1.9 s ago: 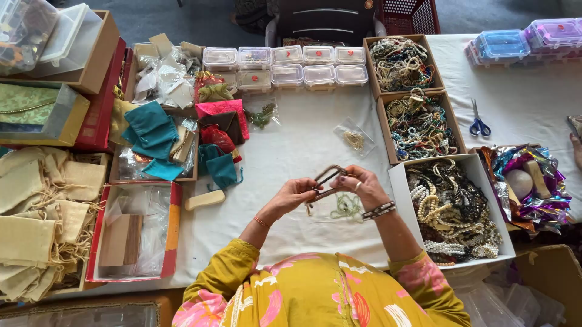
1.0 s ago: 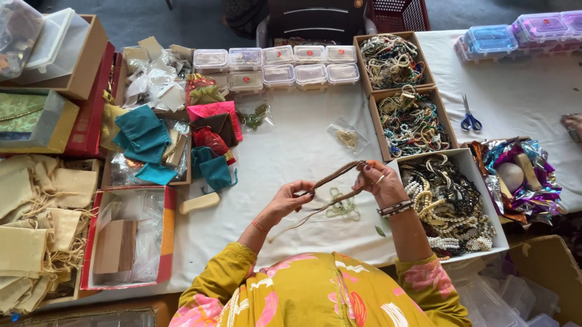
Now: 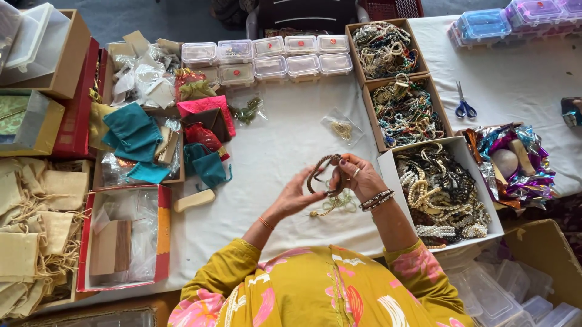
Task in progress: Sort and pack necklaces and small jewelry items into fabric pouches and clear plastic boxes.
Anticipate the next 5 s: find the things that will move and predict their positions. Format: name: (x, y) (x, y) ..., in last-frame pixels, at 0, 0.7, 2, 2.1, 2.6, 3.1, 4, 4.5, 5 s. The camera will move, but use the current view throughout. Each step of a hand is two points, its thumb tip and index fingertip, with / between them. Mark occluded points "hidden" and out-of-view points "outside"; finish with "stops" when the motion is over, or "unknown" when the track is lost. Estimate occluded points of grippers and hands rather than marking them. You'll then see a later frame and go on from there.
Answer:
brown bead necklace: (326, 169) (321, 155) (306, 195) (307, 194) (330, 180) (356, 182) (360, 160) stops
dark bead necklace with orange tassel: (320, 180) (304, 177) (303, 206) (304, 205) (317, 194) (321, 184) (273, 181) (276, 172) (308, 180)
left hand: (324, 194)/(323, 169) (298, 169)/(311, 160) (313, 183)/(314, 166) (308, 184)/(317, 182) (304, 186)/(307, 191) (297, 190)/(299, 193) (273, 174)/(279, 172) (295, 174)/(301, 172) (333, 185)/(337, 180)
right hand: (344, 162)/(337, 164) (346, 164)/(338, 164) (306, 196)/(305, 193) (310, 194)/(306, 192) (364, 163)/(358, 166) (381, 160)/(377, 161) (392, 126)/(389, 122) (438, 106)/(439, 105) (353, 167)/(362, 162)

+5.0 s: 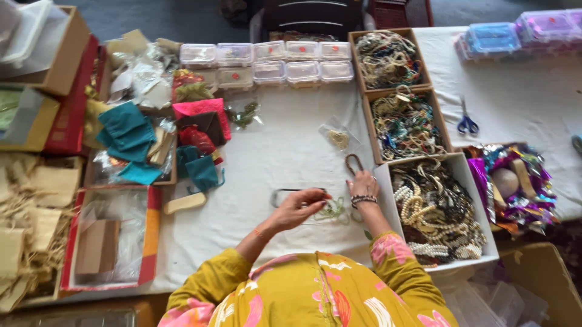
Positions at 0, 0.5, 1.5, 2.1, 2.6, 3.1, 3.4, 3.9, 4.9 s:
brown bead necklace: (353, 167) (353, 167) (353, 167) (353, 167) (350, 170) (296, 205) (298, 195) (300, 199) (278, 188)
dark bead necklace with orange tassel: (296, 196) (278, 244) stops
left hand: (321, 202)/(326, 197) (232, 285)/(210, 269) (104, 305)/(85, 285) outside outside (298, 216)/(302, 181) (287, 203)/(294, 199) (302, 212)/(307, 196) (275, 197)/(282, 185)
right hand: (347, 181)/(357, 176) (354, 187)/(357, 185) (350, 192)/(353, 189) (350, 193)/(352, 190) (348, 175)/(351, 172) (307, 192)/(302, 192) (306, 197)/(302, 186) (299, 194)/(296, 188) (289, 202)/(291, 200)

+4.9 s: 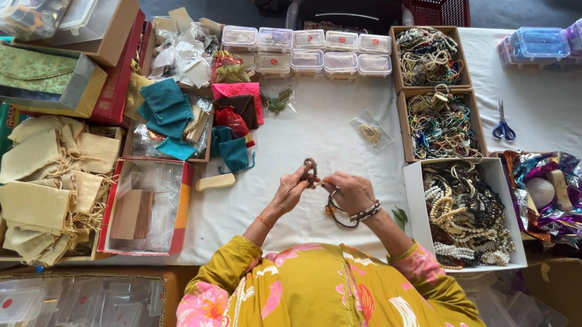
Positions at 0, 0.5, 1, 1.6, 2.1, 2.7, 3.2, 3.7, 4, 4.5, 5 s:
brown bead necklace: (310, 173) (314, 184) (309, 176) (313, 202) (312, 198) (325, 203) (328, 202) (325, 201) (328, 204) stops
small teal drawstring pouch: (176, 149) (176, 149) (176, 149) (176, 149) (176, 149) (161, 148) (184, 144) (312, 186) (310, 192) stops
left hand: (307, 180)/(314, 169) (310, 179)/(315, 188) (308, 181)/(312, 178) (314, 199)/(317, 203) (310, 196)/(308, 195) (191, 135)/(187, 134) (178, 147)/(173, 145) (311, 190)/(306, 184) (234, 154)/(239, 150) (236, 155)/(238, 154) (229, 146)/(221, 135)
right hand: (323, 185)/(324, 184) (332, 177)/(330, 175) (311, 189)/(314, 185) (315, 191)/(308, 187) (316, 192)/(311, 184) (329, 194)/(326, 194) (332, 194)/(328, 193) (323, 190)/(319, 191) (327, 190)/(324, 189) stops

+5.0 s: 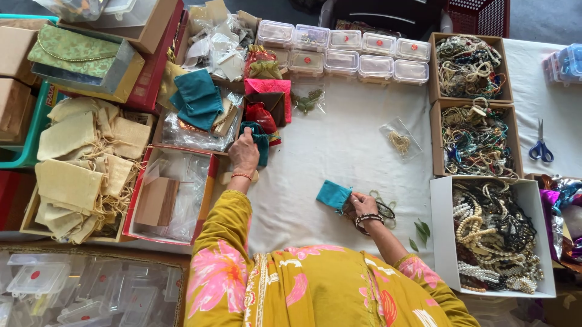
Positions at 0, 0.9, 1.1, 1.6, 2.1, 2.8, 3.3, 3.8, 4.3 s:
small teal drawstring pouch: (334, 195) (333, 196) (333, 195) (335, 196) (334, 197) (336, 194) (333, 193) (336, 191) (302, 175)
flat beige wooden block: (229, 178) (250, 176) (229, 159) (188, 159) (201, 174) stops
left hand: (256, 142)/(249, 131) (249, 186)/(248, 170) (235, 168)/(221, 154) (197, 166)/(182, 161) (312, 184)/(311, 180) (335, 195)/(335, 196) (336, 193)/(336, 196) (337, 193)/(334, 193) (302, 167)/(300, 169)
right hand: (350, 194)/(345, 194) (349, 195)/(345, 194) (350, 195)/(346, 194) (352, 196)/(347, 194) (351, 196)/(348, 195) (350, 196)/(346, 194) (353, 194)/(348, 190) (353, 191)/(356, 187) (351, 193)/(352, 189)

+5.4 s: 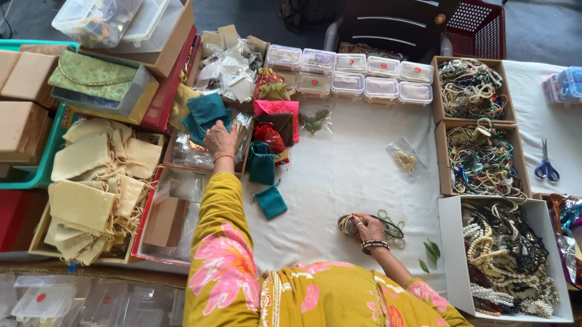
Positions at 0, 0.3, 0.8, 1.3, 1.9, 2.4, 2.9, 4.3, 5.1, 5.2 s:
teal velvet drawstring pouch: (208, 111) (211, 112) (221, 130) (329, 200) (340, 202) (334, 200) (341, 202) (359, 205) (355, 199) (356, 199)
left hand: (234, 124)/(224, 122) (226, 123)/(220, 128) (230, 141)/(228, 138) (318, 202)/(321, 200) (343, 215)/(340, 205) (343, 218)/(345, 204) (349, 230)/(354, 214) (354, 232)/(358, 209) (354, 224)/(359, 201) (352, 225)/(361, 204)
right hand: (353, 217)/(354, 214) (354, 216)/(354, 213) (353, 216)/(353, 212) (359, 210)/(355, 207) (351, 212)/(353, 203) (348, 216)/(348, 210) (351, 219)/(352, 217) (357, 211)/(371, 207) (355, 211)/(360, 208) (355, 211)/(362, 207)

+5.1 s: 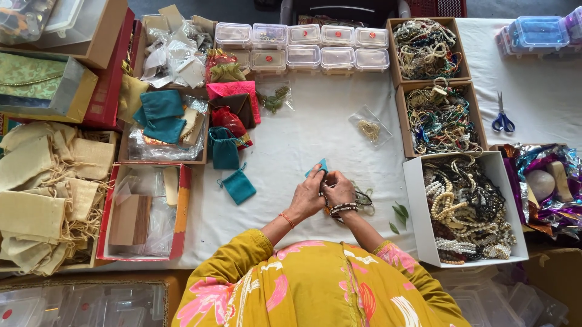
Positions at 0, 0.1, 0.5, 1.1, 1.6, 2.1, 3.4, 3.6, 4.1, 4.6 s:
teal velvet drawstring pouch: (318, 170) (319, 169) (317, 170) (321, 172) (324, 178) (315, 183) (316, 173) (318, 175) (316, 178) (304, 168)
left hand: (320, 194)/(323, 172) (318, 196)/(325, 175) (318, 190)/(316, 165) (321, 192)/(320, 167) (315, 179)/(316, 165) (314, 171)/(313, 173) (289, 156)/(294, 157) (287, 157)/(293, 159) (293, 158)/(298, 162) (301, 168)/(301, 178)
right hand: (322, 183)/(327, 179) (322, 182)/(329, 178) (320, 183)/(321, 178) (319, 179)/(325, 175) (330, 175)/(326, 175) (344, 163)/(331, 164) (350, 164)/(342, 163) (352, 164)/(345, 164) (340, 169)/(337, 160) (321, 180)/(327, 156)

